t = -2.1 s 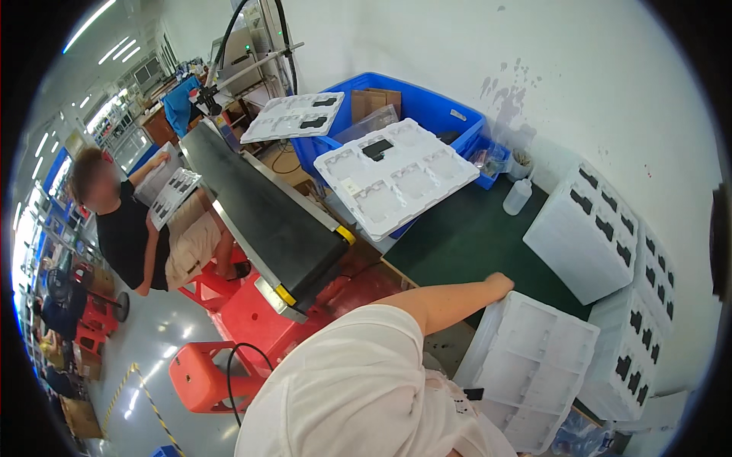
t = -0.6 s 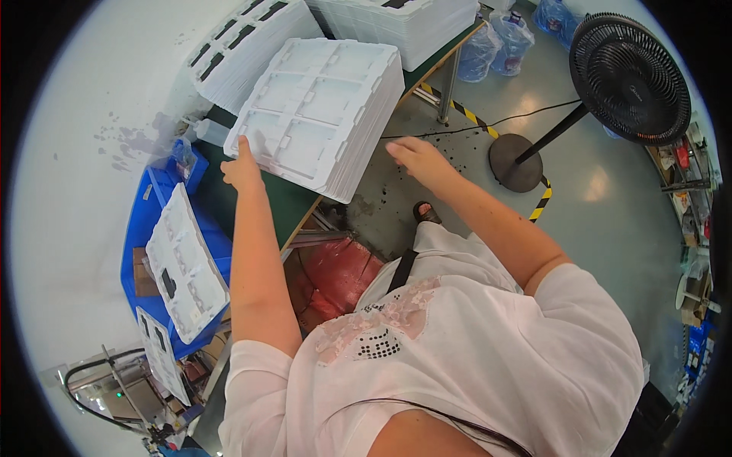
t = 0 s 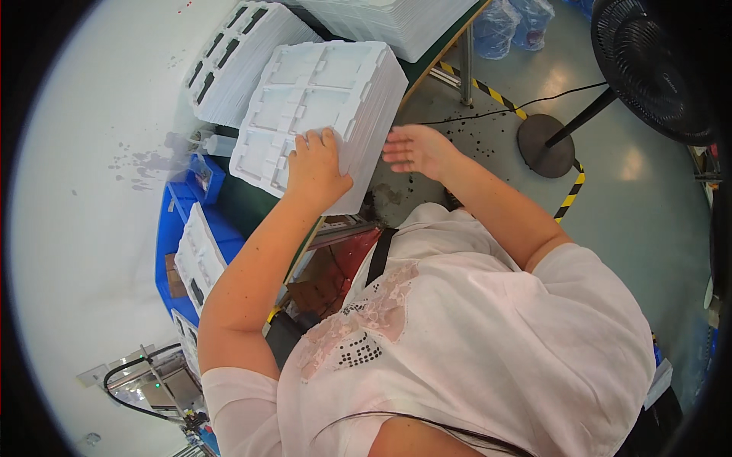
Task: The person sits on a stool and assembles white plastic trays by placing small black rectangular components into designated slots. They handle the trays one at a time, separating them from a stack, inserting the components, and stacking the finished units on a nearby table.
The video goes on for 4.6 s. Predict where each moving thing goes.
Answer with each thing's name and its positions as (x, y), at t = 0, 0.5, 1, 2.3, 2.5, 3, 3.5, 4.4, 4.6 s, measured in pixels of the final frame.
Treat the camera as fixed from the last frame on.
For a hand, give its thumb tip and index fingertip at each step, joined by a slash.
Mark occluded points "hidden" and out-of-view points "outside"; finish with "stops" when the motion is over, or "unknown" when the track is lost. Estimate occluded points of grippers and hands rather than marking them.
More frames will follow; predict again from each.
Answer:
stack of white plastic trays: (329, 128) (329, 128) (329, 128) (329, 128) (329, 128) (303, 122) (310, 123) (308, 117) (301, 123)
bunch of empty white trays: (311, 112) (291, 88) (280, 86) (295, 112) (304, 118) (306, 121) (312, 126) (313, 125) (317, 124)
left hand: (343, 178)/(326, 128) (275, 168)/(263, 116) (256, 164)/(249, 110) (312, 175)/(307, 128) (336, 185)/(333, 145) (354, 183)/(341, 156) (288, 214)/(288, 213) (284, 215)/(310, 207) (279, 201)/(300, 201)
right hand: (394, 128)/(388, 140) (400, 164)/(400, 146) (368, 178)/(345, 144) (427, 83)/(426, 73) (440, 75)/(439, 69) (386, 56)/(390, 65) (389, 58)/(388, 64) (386, 71)/(393, 81) (401, 72)/(406, 82)

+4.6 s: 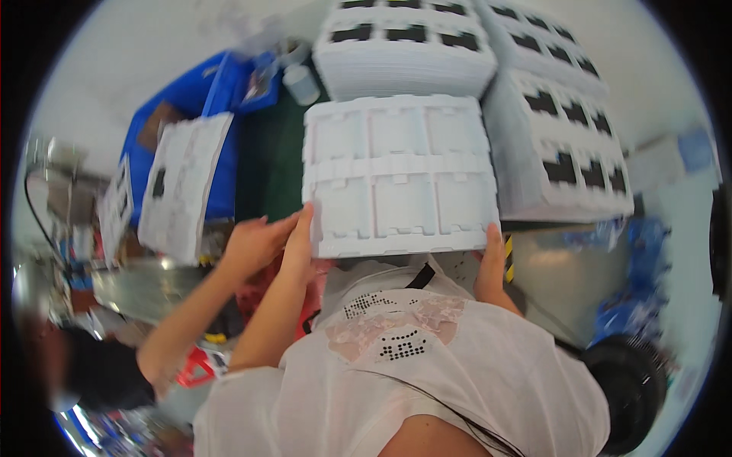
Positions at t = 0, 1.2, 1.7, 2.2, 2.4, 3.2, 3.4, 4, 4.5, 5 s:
stack of white plastic trays: (398, 183) (365, 187) stops
bunch of empty white trays: (398, 174) (366, 161) (390, 146) (368, 160) (388, 172) (391, 164) stops
left hand: (306, 202)/(316, 206) (300, 328)/(308, 323) (308, 322)/(311, 311) (317, 326)/(318, 315) (320, 329)/(322, 320) (314, 325)/(316, 316) (317, 322)/(320, 311) (312, 313)/(316, 305) (298, 209)/(289, 197) (306, 205)/(291, 190)
right hand: (493, 225)/(484, 222) (335, 229)/(336, 181) (334, 196)/(340, 132) (325, 226)/(326, 175) (337, 232)/(333, 194) (424, 243)/(439, 217) (432, 251)/(448, 223) (463, 239)/(489, 217) (347, 88)/(329, 72) (343, 54)/(331, 49)

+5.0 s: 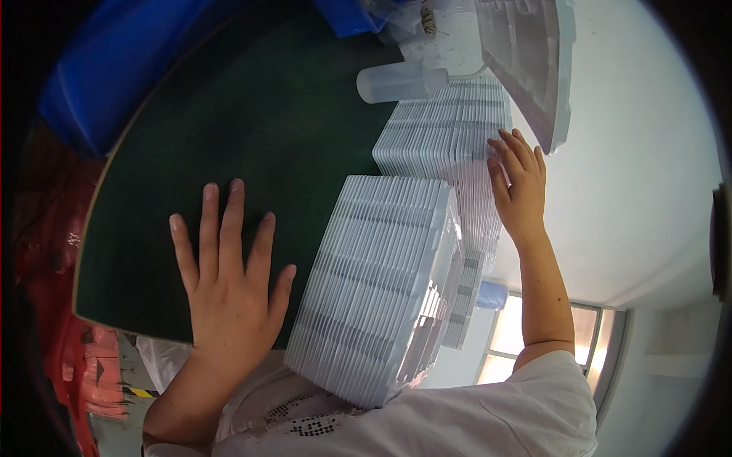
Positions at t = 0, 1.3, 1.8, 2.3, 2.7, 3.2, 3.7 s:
bunch of filled white trays: (498, 154) (492, 170) (511, 178) (515, 192) (527, 190) stops
left hand: (277, 271)/(263, 219) (256, 262)/(254, 230) (245, 252)/(248, 226) (513, 188)/(520, 182) (469, 125)/(462, 108) (471, 116)/(466, 98) (471, 125)/(467, 112)
right hand: (494, 164)/(494, 142) (484, 163)/(491, 140) (531, 169)/(537, 158) (556, 182)/(563, 185) (566, 192)/(575, 197) stops

